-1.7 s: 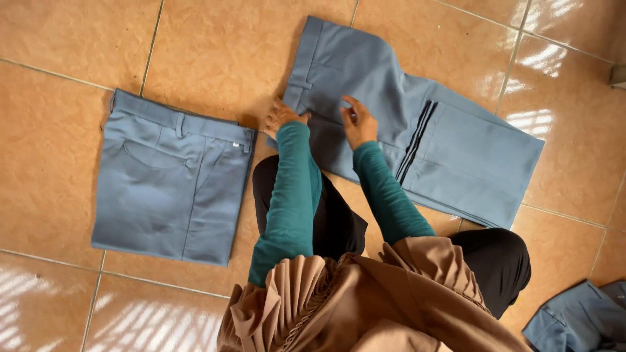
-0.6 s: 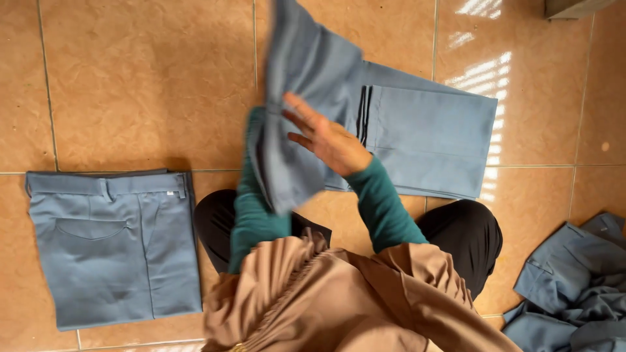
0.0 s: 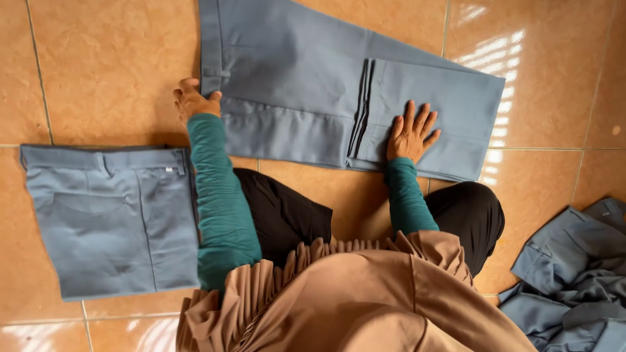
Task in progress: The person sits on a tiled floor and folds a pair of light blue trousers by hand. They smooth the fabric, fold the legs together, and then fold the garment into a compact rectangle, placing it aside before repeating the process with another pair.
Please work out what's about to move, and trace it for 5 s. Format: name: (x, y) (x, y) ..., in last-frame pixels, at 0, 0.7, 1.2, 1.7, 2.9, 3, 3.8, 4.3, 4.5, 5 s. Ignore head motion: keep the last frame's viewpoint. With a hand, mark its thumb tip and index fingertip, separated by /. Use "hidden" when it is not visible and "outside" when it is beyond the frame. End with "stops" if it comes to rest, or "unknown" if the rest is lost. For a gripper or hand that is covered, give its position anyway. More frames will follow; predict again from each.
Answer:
light blue trousers: (342, 96) (343, 109) (343, 109) (344, 110) (360, 140) (355, 121) (389, 132) (379, 131) stops
left hand: (217, 94)/(195, 86) (286, 113)/(286, 94) (358, 139)/(363, 118) (357, 139)/(363, 122) (408, 196)/(400, 204) (407, 198)/(398, 202) (323, 148)/(317, 133) (356, 150)/(349, 128) (350, 149)/(339, 129) (349, 148)/(339, 127)
right hand: (400, 118)/(412, 102) (394, 123)/(412, 105) (452, 147)/(471, 144) (467, 160)/(476, 156) (361, 129)/(371, 99) (369, 138)/(391, 116) (411, 162)/(424, 142) (372, 149)/(381, 131) (382, 149)/(389, 132) (403, 102)/(412, 79)

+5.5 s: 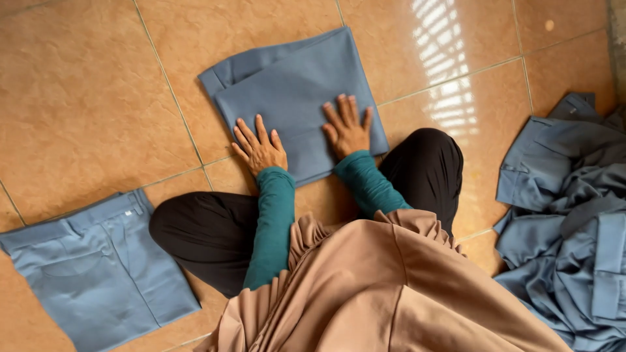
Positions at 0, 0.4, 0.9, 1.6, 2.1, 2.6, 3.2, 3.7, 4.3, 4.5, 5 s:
light blue trousers: (293, 103) (293, 103) (307, 119) (275, 111) (290, 94) (294, 94) (294, 89) (294, 89) (294, 89) (296, 91) (299, 83)
left hand: (274, 131)/(257, 116) (262, 140)/(229, 131) (278, 151)/(254, 147) (292, 98)/(272, 73) (244, 148)/(232, 138) (239, 152)/(236, 153) (314, 121)/(303, 100) (234, 100)/(205, 90) (220, 90)/(206, 83) (243, 105)/(219, 107) (252, 100)/(245, 107)
right hand: (322, 124)/(324, 101) (339, 125)/(350, 99) (337, 185)/(331, 136) (339, 153)/(336, 144) (345, 129)/(356, 111) (361, 128)/(366, 123) (355, 96)/(366, 80) (326, 95)/(336, 73) (318, 66)/(322, 48) (348, 68)/(359, 48) (339, 75)/(352, 67)

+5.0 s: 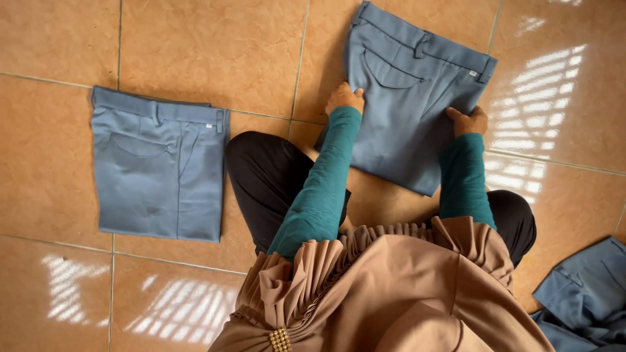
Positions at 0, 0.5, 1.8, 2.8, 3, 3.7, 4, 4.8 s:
light blue trousers: (411, 98) (350, 61) (162, 168) stops
left hand: (361, 90)/(349, 93) (288, 36)/(269, 34) (131, 169)/(91, 170) (207, 139)/(181, 129) (232, 116)/(208, 99) (359, 122)/(352, 101) (376, 123)/(370, 102) (533, 236)/(547, 225)
right hand: (448, 109)/(462, 108) (387, 61)/(399, 48) (208, 158)/(222, 123) (205, 136)/(210, 108) (236, 112)/(246, 85) (367, 121)/(387, 107) (385, 123)/(406, 110) (536, 238)/(562, 246)

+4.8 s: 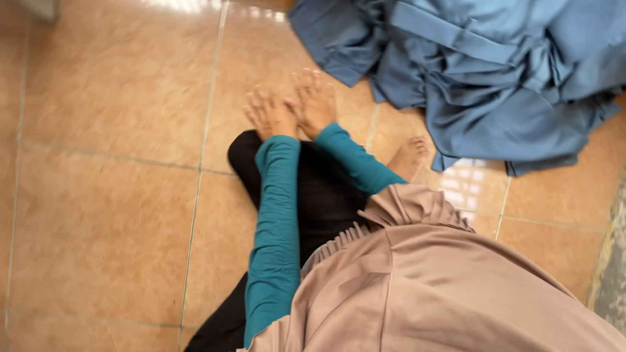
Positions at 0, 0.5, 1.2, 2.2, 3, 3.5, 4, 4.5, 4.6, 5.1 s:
light blue trousers: (489, 49) (481, 17) (371, 44) (348, 44) (318, 51) (304, 59) (192, 143) (146, 218) (145, 218) (150, 222)
left hand: (286, 103)/(272, 92) (391, 48)/(372, 32) (250, 98)/(267, 105) (192, 123)/(196, 125) (174, 115)/(190, 122) (195, 140)/(201, 150) (150, 267)/(164, 269) (149, 314)/(171, 317) (162, 292)/(182, 281) (178, 261)/(191, 251)
right hand: (286, 102)/(293, 75) (441, 56)/(462, 13) (186, 34)/(180, 2) outside (234, 112)/(220, 102) (239, 119)/(217, 87) (176, 227)/(140, 217) (170, 231)/(163, 235) (180, 203)/(172, 207) (209, 166)/(202, 157)

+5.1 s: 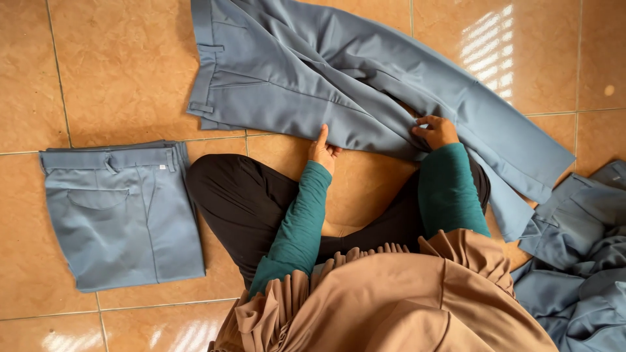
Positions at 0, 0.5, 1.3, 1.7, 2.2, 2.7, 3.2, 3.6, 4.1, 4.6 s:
light blue trousers: (362, 88) (370, 70) (351, 83) (271, 92) (272, 91) (280, 96) (291, 100) (278, 101) (291, 92) (274, 96)
left hand: (324, 123)/(326, 129) (330, 104)/(341, 107) (280, 100)/(280, 111) (218, 123)/(217, 131) (272, 118)/(273, 129) (277, 118)/(280, 130) (244, 134)/(252, 144) (295, 128)/(290, 145) (245, 94)/(244, 94) (245, 134)/(235, 123)
right hand: (414, 128)/(419, 119) (508, 14)/(512, 24) (398, 129)/(397, 97) (353, 139)/(357, 118) (400, 144)/(419, 143) (434, 128)/(478, 111) (480, 115)/(500, 87) (445, 143)/(473, 136) (483, 111)/(491, 108) (457, 113)/(465, 111)

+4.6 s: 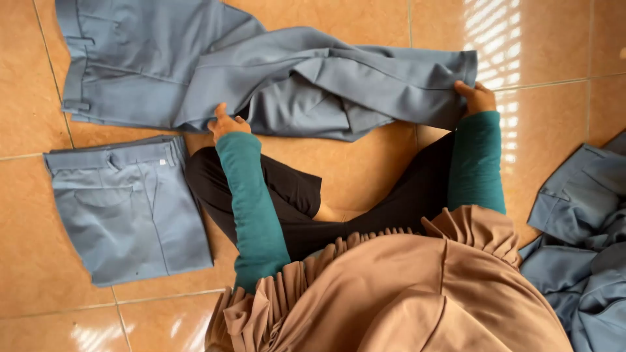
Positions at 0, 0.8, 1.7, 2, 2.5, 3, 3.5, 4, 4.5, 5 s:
light blue trousers: (264, 78) (251, 75) (258, 83) (254, 87) (266, 73) (245, 89) (238, 88) (263, 92) (292, 80) (290, 77)
left hand: (237, 119)/(227, 108) (239, 70)/(242, 61) (299, 93)/(301, 102) (313, 90)/(331, 115) (214, 69)/(229, 55) (247, 118)/(254, 123) (264, 124)/(267, 134) (306, 137)/(309, 147) (320, 114)/(320, 115) (352, 130)/(357, 143)
right hand: (454, 83)/(462, 80) (383, 114)/(372, 105) (444, 82)/(437, 76) (497, 29)/(485, 22) (500, 71)/(495, 77) (406, 125)/(407, 118) (397, 117)/(418, 112) (465, 80)/(476, 72) (508, 88)/(522, 71) (506, 87)/(515, 80)

